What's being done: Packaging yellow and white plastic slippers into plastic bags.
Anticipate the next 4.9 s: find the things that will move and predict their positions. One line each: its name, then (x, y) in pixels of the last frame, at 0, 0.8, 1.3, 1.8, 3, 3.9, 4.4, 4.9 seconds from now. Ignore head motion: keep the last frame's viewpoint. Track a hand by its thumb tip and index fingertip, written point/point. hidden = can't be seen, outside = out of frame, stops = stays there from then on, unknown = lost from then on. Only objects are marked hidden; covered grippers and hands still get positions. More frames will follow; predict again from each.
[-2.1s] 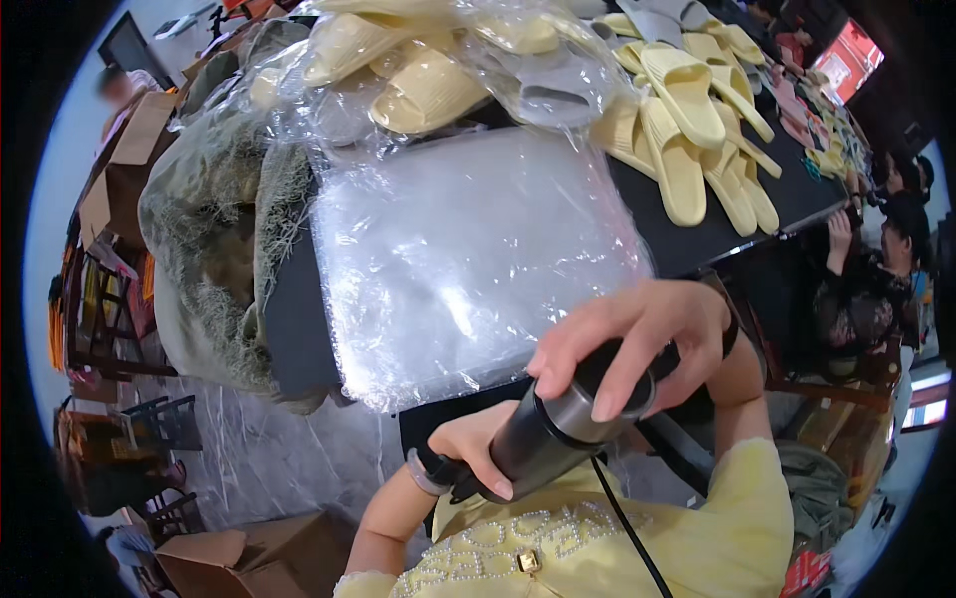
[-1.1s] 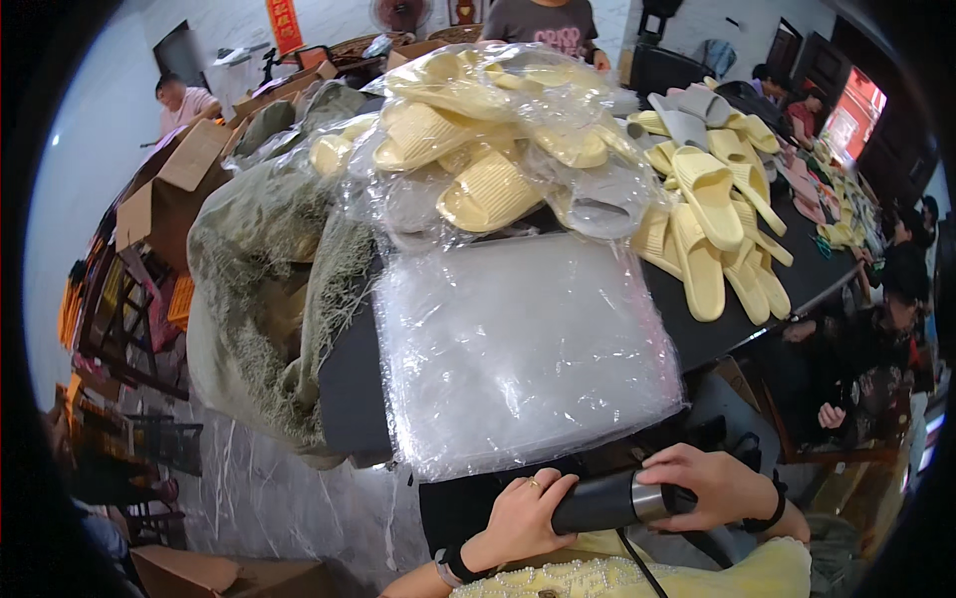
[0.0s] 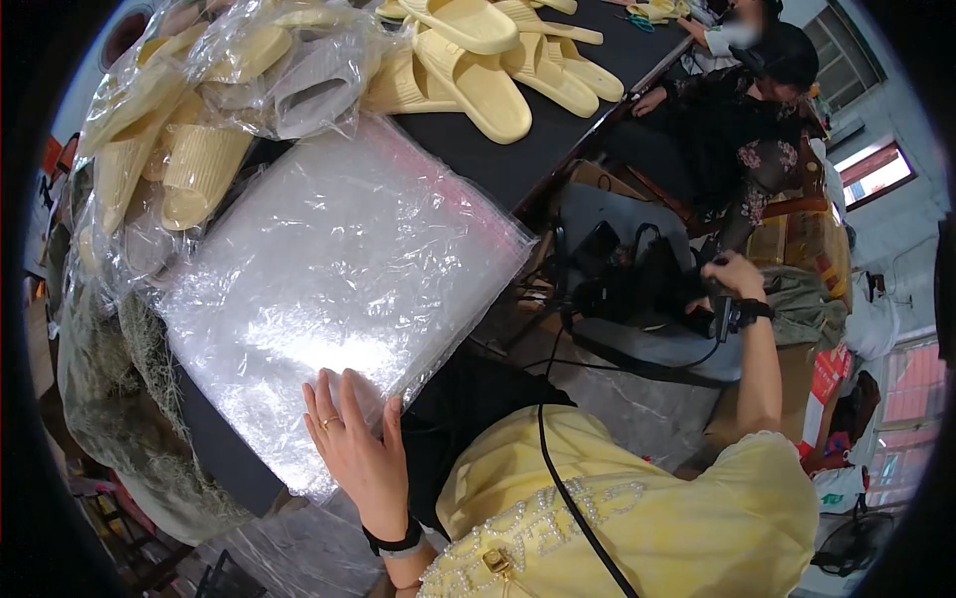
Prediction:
black and steel thermos bottle: (721, 300) (691, 313) (671, 321) stops
black cable with white tag: (575, 363) (575, 363) (539, 350) (526, 297) (532, 291) (761, 217) hidden hidden
right hand: (707, 273)/(721, 259) (610, 294)/(612, 289) (548, 351)/(553, 352) (534, 289)/(531, 291) (519, 296)/(519, 300) (818, 205)/(803, 212) unknown

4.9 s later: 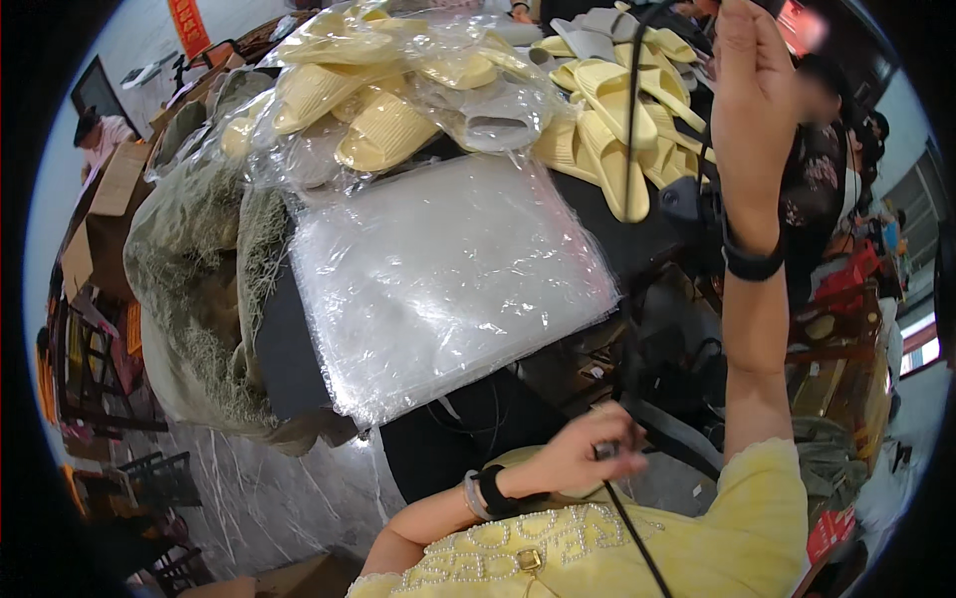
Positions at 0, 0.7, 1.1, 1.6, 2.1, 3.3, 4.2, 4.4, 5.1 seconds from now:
black cable with white tag: (630, 164) (662, 233) (614, 321) (573, 383) (572, 394) (526, 381) (534, 541) (528, 537) (466, 471)
left hand: (630, 470)/(634, 447) (530, 350)/(532, 331) (404, 502)/(407, 498) (413, 490)/(388, 456) (357, 466)/(349, 484) (385, 497)/(398, 467) (324, 491)/(332, 496) (326, 481)/(341, 490) (329, 437)/(308, 425)
right hand: (735, 3)/outside (824, 116)/(811, 108) (783, 162)/(766, 156) (745, 260)/(737, 265) (745, 250)/(734, 250) (795, 241)/(781, 229) (838, 355)/(828, 375) (693, 422)/(681, 420) (585, 432)/(580, 425)

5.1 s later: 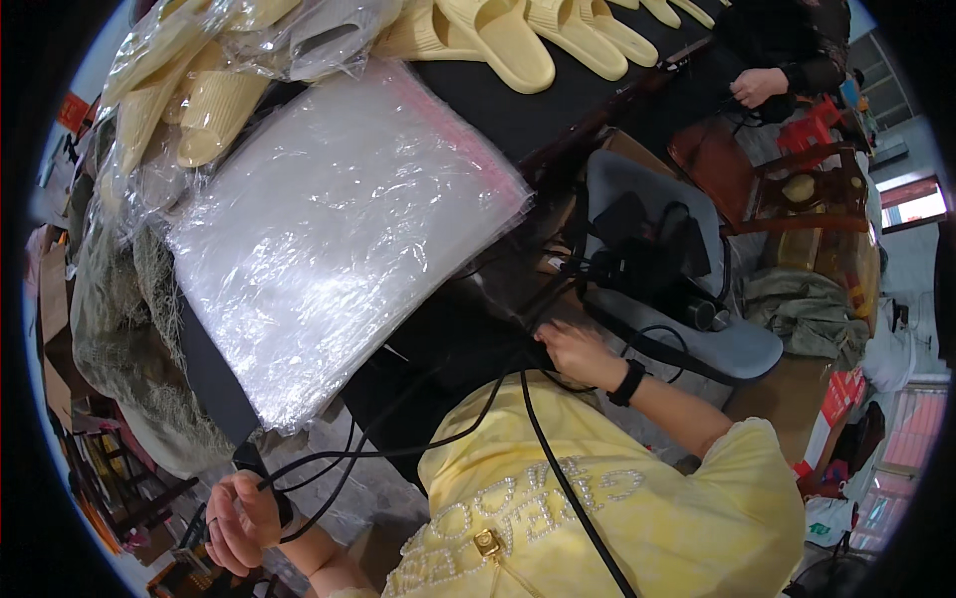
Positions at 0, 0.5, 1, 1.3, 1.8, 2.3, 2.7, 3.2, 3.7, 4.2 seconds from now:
black cable with white tag: (411, 450) (416, 446) (410, 467) (414, 467) (409, 463) (375, 455) (349, 453) (323, 444) (386, 461) (389, 458)
left hand: (244, 485)/(224, 479) (224, 465)/(221, 478) (258, 484)/(253, 481) (260, 493)/(273, 476) (296, 476)/(302, 466) (283, 471)/(290, 461) (331, 506)/(372, 498) (345, 524)/(371, 525) (339, 543)/(336, 531) (325, 500)/(325, 500)
right hand: (550, 347)/(542, 339) (627, 258)/(625, 257) (596, 268)/(607, 267) (590, 269)/(605, 268) (592, 277)/(597, 273) (562, 262)/(560, 260) (571, 280)/(571, 273) (572, 286)/(582, 280) (577, 289)/(578, 284) (576, 294)/(579, 292)

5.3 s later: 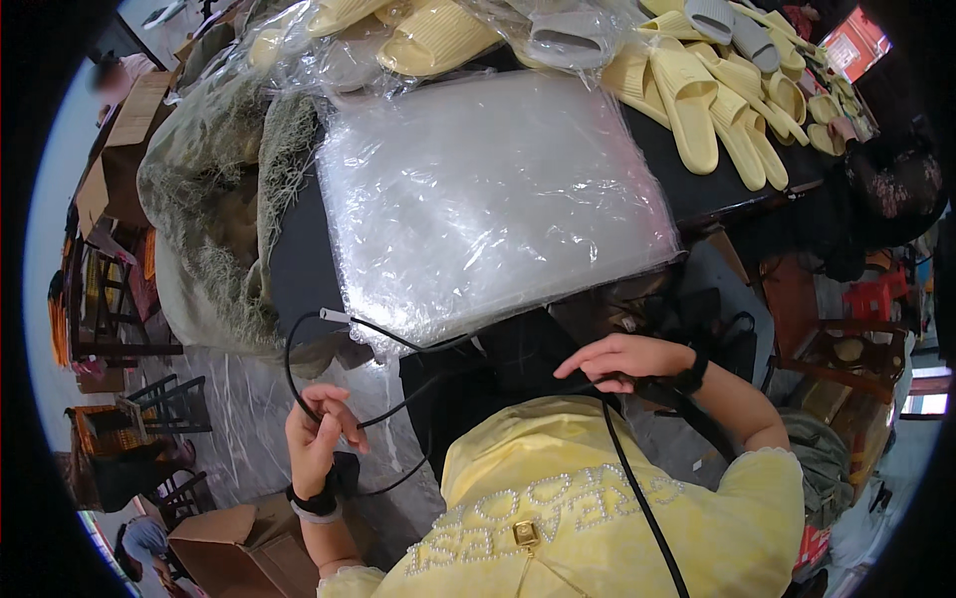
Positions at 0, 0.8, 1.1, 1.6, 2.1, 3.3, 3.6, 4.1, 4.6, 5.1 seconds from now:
black cable with white tag: (391, 338) (503, 347) (516, 361) (480, 339) (546, 364) (563, 363) (563, 370) (583, 380) (562, 362) (548, 356)
left hand: (333, 415)/(339, 395) (390, 414)/(404, 381) (469, 402)/(485, 364) (422, 425)/(437, 379) (492, 444)/(492, 361) (551, 378)/(550, 359) (552, 390)/(544, 370) (565, 370)/(562, 369) (555, 370)/(540, 360) (551, 372)/(537, 367)
right hand: (592, 372)/(566, 374) (754, 326)/(756, 312) (574, 377)/(559, 330) (547, 357)/(535, 333) (610, 346)/(601, 336) (584, 361)/(573, 339) (602, 358)/(575, 336) (667, 338)/(658, 324) (710, 295)/(704, 252) (637, 331)/(639, 331)

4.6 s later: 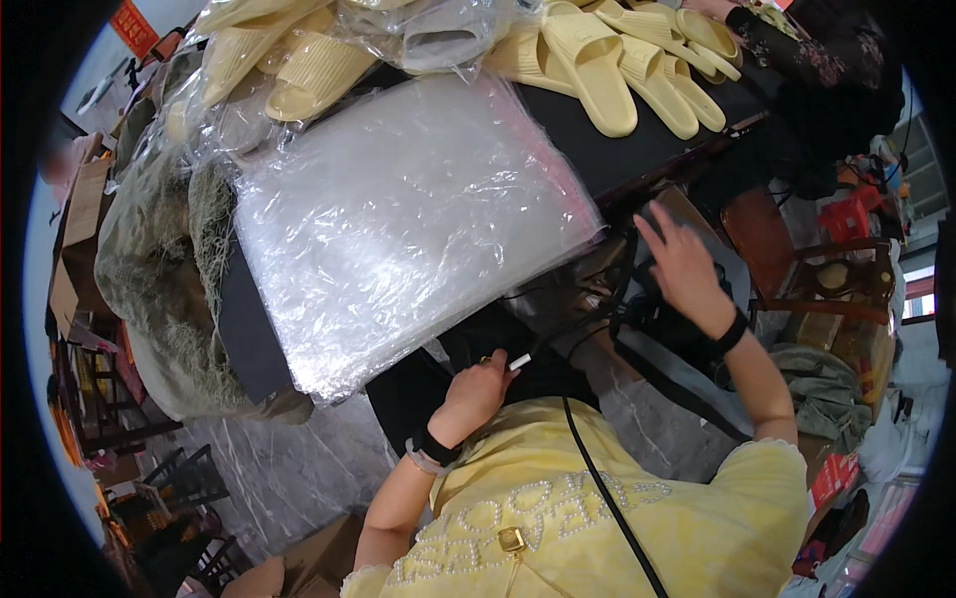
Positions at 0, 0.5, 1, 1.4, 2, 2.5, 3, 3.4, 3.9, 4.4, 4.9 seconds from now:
black cable with white tag: (520, 362) (510, 356) (505, 353) (513, 355) (509, 347) (520, 360) (519, 355) (517, 353) (506, 344) stops
left hand: (514, 372)/(497, 364) (509, 375)/(495, 372) (501, 368)/(493, 367) (506, 373)/(498, 368) (508, 377)/(501, 360) (510, 387)/(508, 372) (510, 385)/(510, 368) (509, 383)/(509, 367) (509, 367)/(504, 356) (513, 355)/(514, 356) (513, 361)/(516, 351)
right hand: (662, 263)/(645, 219) (601, 309)/(605, 309) (618, 304)/(609, 300) (613, 323)/(612, 320) (610, 317)/(600, 311) (605, 319)/(597, 313) (602, 325)/(587, 320) (596, 330)/(582, 324) (531, 358)/(528, 343) (529, 355)/(518, 346) (529, 354)/(518, 342)

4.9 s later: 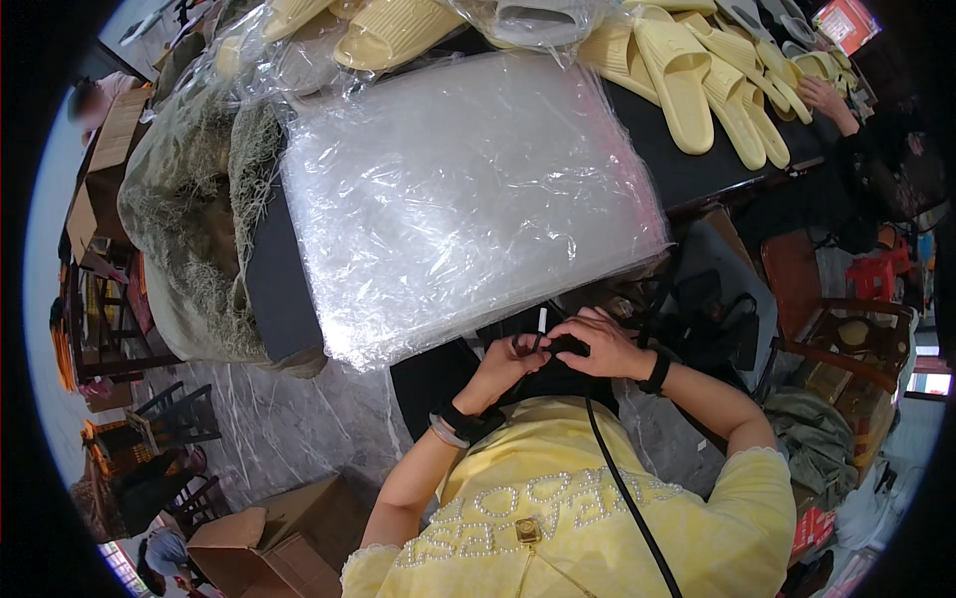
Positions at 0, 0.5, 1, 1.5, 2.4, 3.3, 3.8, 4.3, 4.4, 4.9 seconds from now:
left hand: (547, 357)/(550, 346) (549, 348)/(547, 345) (551, 348)/(546, 345) (565, 349)/(547, 347) (546, 356)/(536, 342) (552, 344)/(536, 338) (550, 344)/(540, 332) (560, 341)/(551, 331) (558, 341)/(554, 334) (551, 344)/(543, 328)
right hand: (563, 353)/(555, 339) (563, 353)/(549, 337) (554, 337)/(555, 335) (558, 330)/(565, 332) (551, 312)/(552, 321) (548, 325)/(548, 331) (555, 319)/(557, 309) (559, 330)/(562, 324) (567, 325)/(569, 314) (565, 346)/(566, 337)

